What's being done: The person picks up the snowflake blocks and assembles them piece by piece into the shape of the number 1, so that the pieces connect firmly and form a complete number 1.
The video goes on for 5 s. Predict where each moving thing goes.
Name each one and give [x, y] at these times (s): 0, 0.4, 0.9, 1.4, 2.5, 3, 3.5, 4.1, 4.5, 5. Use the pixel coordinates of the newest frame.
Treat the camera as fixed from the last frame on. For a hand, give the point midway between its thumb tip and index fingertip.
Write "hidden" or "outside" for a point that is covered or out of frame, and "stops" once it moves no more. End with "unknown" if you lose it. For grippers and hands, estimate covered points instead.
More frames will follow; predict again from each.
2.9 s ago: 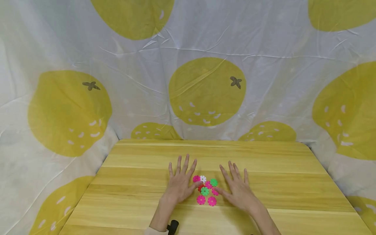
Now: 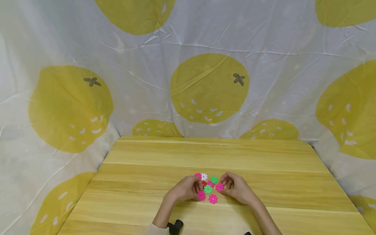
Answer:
pink snowflake block: [201, 196] [202, 193] [203, 182] [205, 178] [206, 178] [203, 175] [199, 175] stops
pink snowflake block: [220, 187] [219, 188] [219, 184] [215, 179] [212, 179] [209, 176] [205, 177] stops
left hand: [198, 195] [198, 193] [199, 182] [201, 178] [203, 177] [200, 176] [197, 177] stops
right hand: [216, 189] [216, 188] [215, 183] [212, 178] [211, 177] [212, 174] [214, 183] [209, 196] [209, 201] [209, 201]

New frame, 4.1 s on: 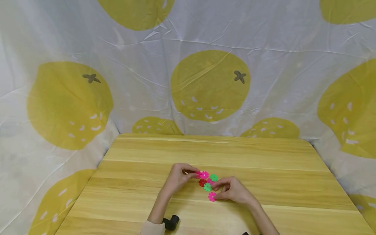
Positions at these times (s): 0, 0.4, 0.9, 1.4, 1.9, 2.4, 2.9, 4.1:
pink snowflake block: [212, 196] [213, 197] [213, 197] [217, 182] [217, 175] [215, 176] [214, 177] [212, 176]
left hand: [195, 175] [195, 175] [195, 173] [196, 173] [199, 176] [198, 174] [199, 175] [205, 174]
right hand: [209, 194] [209, 199] [209, 199] [211, 185] [212, 175] stops

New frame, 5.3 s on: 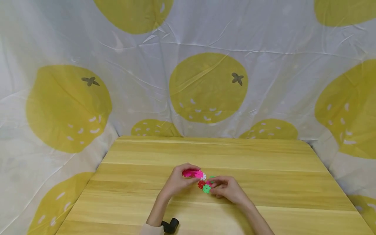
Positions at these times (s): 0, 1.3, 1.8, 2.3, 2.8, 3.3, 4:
green snowflake block: [207, 189] [210, 178] stops
right hand: [205, 187] [206, 179] stops

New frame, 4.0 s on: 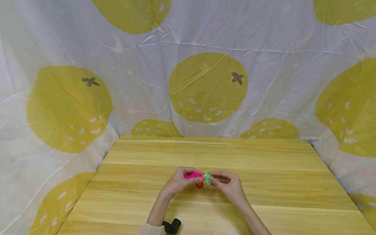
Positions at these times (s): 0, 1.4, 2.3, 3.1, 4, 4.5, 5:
pink snowflake block: [194, 175] [184, 174] [183, 174] [186, 177] stops
pink snowflake block: [200, 177] [190, 175] [189, 174] [193, 178] stops
green snowflake block: [207, 178] [197, 175] [196, 174] [199, 178] stops
green snowflake block: [213, 177] [213, 177] [214, 181] [208, 177] [205, 179] stops
right hand: [205, 178] [213, 175] [211, 183] [205, 177] stops

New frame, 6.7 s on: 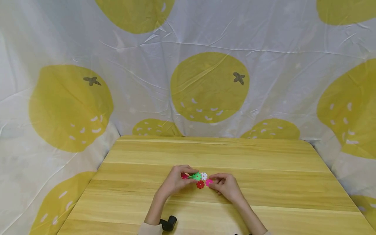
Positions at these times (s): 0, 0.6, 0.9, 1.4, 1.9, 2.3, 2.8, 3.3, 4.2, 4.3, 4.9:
right hand: [205, 183] [206, 185] [206, 185] [209, 178] [205, 175] [204, 176] [204, 176] [204, 178] stops

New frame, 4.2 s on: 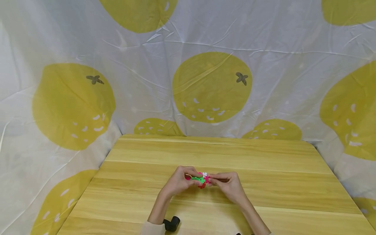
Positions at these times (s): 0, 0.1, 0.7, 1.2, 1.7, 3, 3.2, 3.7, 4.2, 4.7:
pink snowflake block: hidden hidden hidden hidden [170, 179] [161, 180] [161, 180] [163, 180] hidden hidden
green snowflake block: [195, 178] [195, 178] [196, 179] [195, 177] [192, 176] [182, 174] [182, 174] [184, 175] [185, 176] [187, 177]
green snowflake block: [201, 180] [201, 180] [202, 182] [200, 178] [197, 177] [188, 175] [188, 175] [189, 177] [191, 177] [193, 178]
pink snowflake block: [207, 179] [207, 179] [206, 180] [206, 178] [203, 178] [195, 176] [195, 176] [196, 178] [198, 178] [199, 178]
red snowflake block: [202, 186] [202, 186] [202, 186] [202, 186] [202, 186] [201, 184] [203, 186] [207, 186] [207, 178] [206, 177]
left hand: [200, 181] [200, 181] [200, 183] [198, 181] [200, 179] [191, 177] [191, 177] [193, 179] [195, 180] [197, 180]
right hand: [206, 179] [206, 179] [205, 179] [205, 177] [202, 176] [198, 185] [198, 187] [202, 186] [203, 178] [203, 178]

